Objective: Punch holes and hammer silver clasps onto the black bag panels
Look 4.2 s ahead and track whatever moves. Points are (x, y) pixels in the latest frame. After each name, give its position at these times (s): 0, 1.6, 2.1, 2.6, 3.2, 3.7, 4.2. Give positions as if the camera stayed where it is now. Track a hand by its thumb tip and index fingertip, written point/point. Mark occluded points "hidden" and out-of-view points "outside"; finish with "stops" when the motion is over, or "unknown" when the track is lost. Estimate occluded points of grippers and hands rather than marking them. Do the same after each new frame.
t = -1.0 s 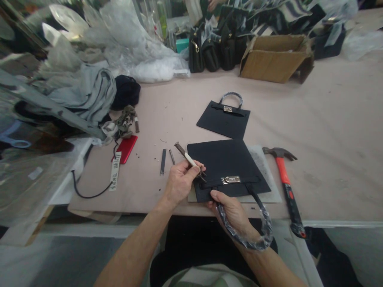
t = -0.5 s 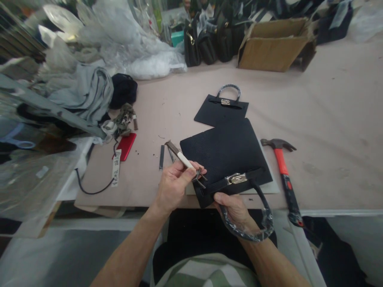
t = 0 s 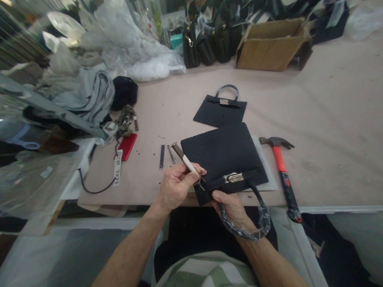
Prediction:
claw hammer with red and black handle: (283, 172) (283, 172) (283, 172) (283, 172) (297, 175) (292, 189) (298, 197)
wide pronged punch with white tape: (187, 162) (190, 167) (192, 166) (199, 174) (203, 172) stops
left hand: (200, 172)/(203, 172) (198, 175)/(202, 174) (197, 174)/(201, 172) (202, 179)/(205, 178) stops
right hand: (212, 191)/(209, 173) (208, 191)/(209, 188) (208, 189)/(207, 194) (253, 216)/(253, 223) (281, 167)/(291, 168) (271, 196)/(278, 208) (271, 201)/(284, 212)

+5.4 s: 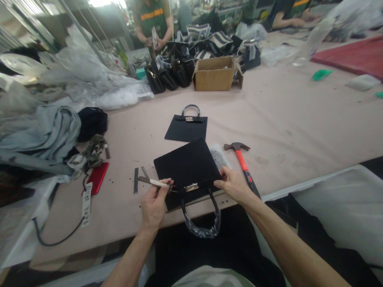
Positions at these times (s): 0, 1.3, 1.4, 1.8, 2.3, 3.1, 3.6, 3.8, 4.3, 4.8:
black bag panel with wrapped handle: (187, 170) (171, 187) (171, 187) (171, 189) (170, 188) (169, 188) (167, 187) (166, 186) (163, 183) (161, 187)
wide pronged punch with white tape: (155, 183) (174, 180) (174, 180) (175, 182) (175, 176) (173, 175) (178, 176) (180, 174) (184, 182) (188, 184)
left hand: (169, 184)/(170, 180) (185, 186)/(187, 183) (185, 187)/(188, 184) (186, 188)/(189, 185) (184, 184)/(187, 181) (183, 182)/(187, 180) (185, 183)/(188, 180) (185, 183)/(189, 180) (187, 187)/(190, 184) (189, 189)/(191, 187)
right hand: (216, 181)/(219, 179) (198, 202)/(199, 207) (197, 202)/(198, 207) (196, 203)/(196, 206) (194, 207)/(194, 208) (192, 203)/(194, 207) (191, 200)/(194, 201) (188, 197)/(192, 199) (191, 201)/(191, 202) (245, 178)/(248, 175)

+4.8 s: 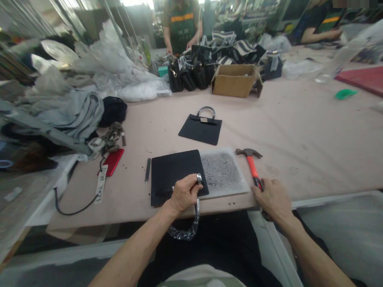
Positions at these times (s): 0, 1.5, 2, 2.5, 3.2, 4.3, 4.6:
claw hammer with red and black handle: (256, 179) (263, 199) (260, 185) (257, 176) stops
wide pronged punch with white tape: (199, 179) (203, 179) hidden hidden (124, 174) stops
right hand: (255, 184)/(258, 182) (257, 198)/(260, 211) unknown

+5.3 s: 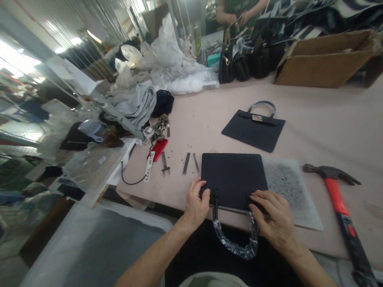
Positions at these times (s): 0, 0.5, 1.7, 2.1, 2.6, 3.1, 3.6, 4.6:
flat dark steel punch: (186, 163) (186, 163) (212, 181) (215, 188) (216, 196) (214, 193) (208, 182) (210, 184)
left hand: (206, 189)/(207, 182) (186, 166)/(180, 163) (224, 186)/(219, 181) (224, 191)/(225, 187) (226, 195)/(226, 192) (225, 193)/(226, 191) (219, 183)/(213, 179) (222, 186)/(219, 182)
right hand: (252, 203)/(250, 199) (241, 205)/(247, 197) (235, 207)/(244, 194) stops

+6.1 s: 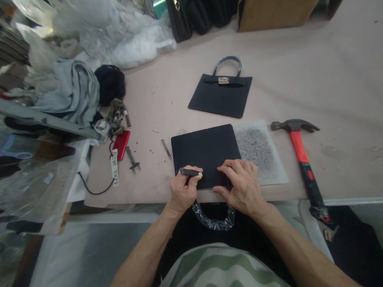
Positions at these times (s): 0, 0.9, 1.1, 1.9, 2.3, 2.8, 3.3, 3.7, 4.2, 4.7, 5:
black bag panel with wrapped handle: (206, 155) (206, 155) (206, 155) (209, 165) (212, 168) (212, 169) (209, 170) (209, 170) (208, 171) (208, 172) (208, 168)
flat dark steel punch: (191, 172) (193, 170) (190, 169) (187, 171) (186, 174) (182, 176) (181, 178) (182, 178) (182, 180) (188, 184) (186, 180)
left hand: (198, 174)/(200, 172) (200, 173)/(203, 172) (198, 173)/(200, 171) (196, 175)/(193, 172) (195, 177)/(190, 173) (191, 179)/(188, 175) (191, 181)/(186, 175) (192, 182)/(187, 176) (192, 184)/(187, 180) (195, 189)/(195, 185) (194, 186)/(192, 182)
right hand: (213, 184)/(218, 171) (213, 184)/(219, 171) (213, 184)/(219, 171) (234, 206)/(228, 199) (216, 207)/(209, 205) (203, 203)/(203, 207) (204, 204)/(205, 211) (203, 202)/(201, 203) (200, 201)/(202, 209) (199, 202)/(199, 211) (199, 202)/(199, 211)

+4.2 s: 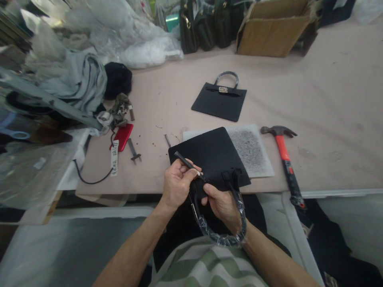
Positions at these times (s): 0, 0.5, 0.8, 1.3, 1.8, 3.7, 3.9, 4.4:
black bag panel with wrapped handle: (209, 161) (209, 161) (209, 160) (208, 158) (207, 149) (205, 153) stops
claw hammer with red and black handle: (285, 160) (285, 160) (285, 160) (285, 160) (285, 160) (324, 168) (276, 163) (250, 152)
flat dark steel punch: (189, 165) (193, 168) (191, 166) (193, 163) (197, 151) (203, 158) stops
left hand: (198, 168)/(193, 165) (199, 173)/(200, 170) (198, 171)/(197, 167) (199, 169)/(201, 165) (201, 159)/(202, 156) (204, 166)/(206, 164) (204, 165)/(206, 164) (204, 165)/(207, 161)
right hand: (203, 184)/(203, 194) (201, 186)/(200, 195) (200, 187)/(199, 197) (200, 182)/(199, 192) (201, 175)/(198, 176) (264, 170)/(270, 181) (264, 170)/(272, 179) (239, 152)/(246, 160)

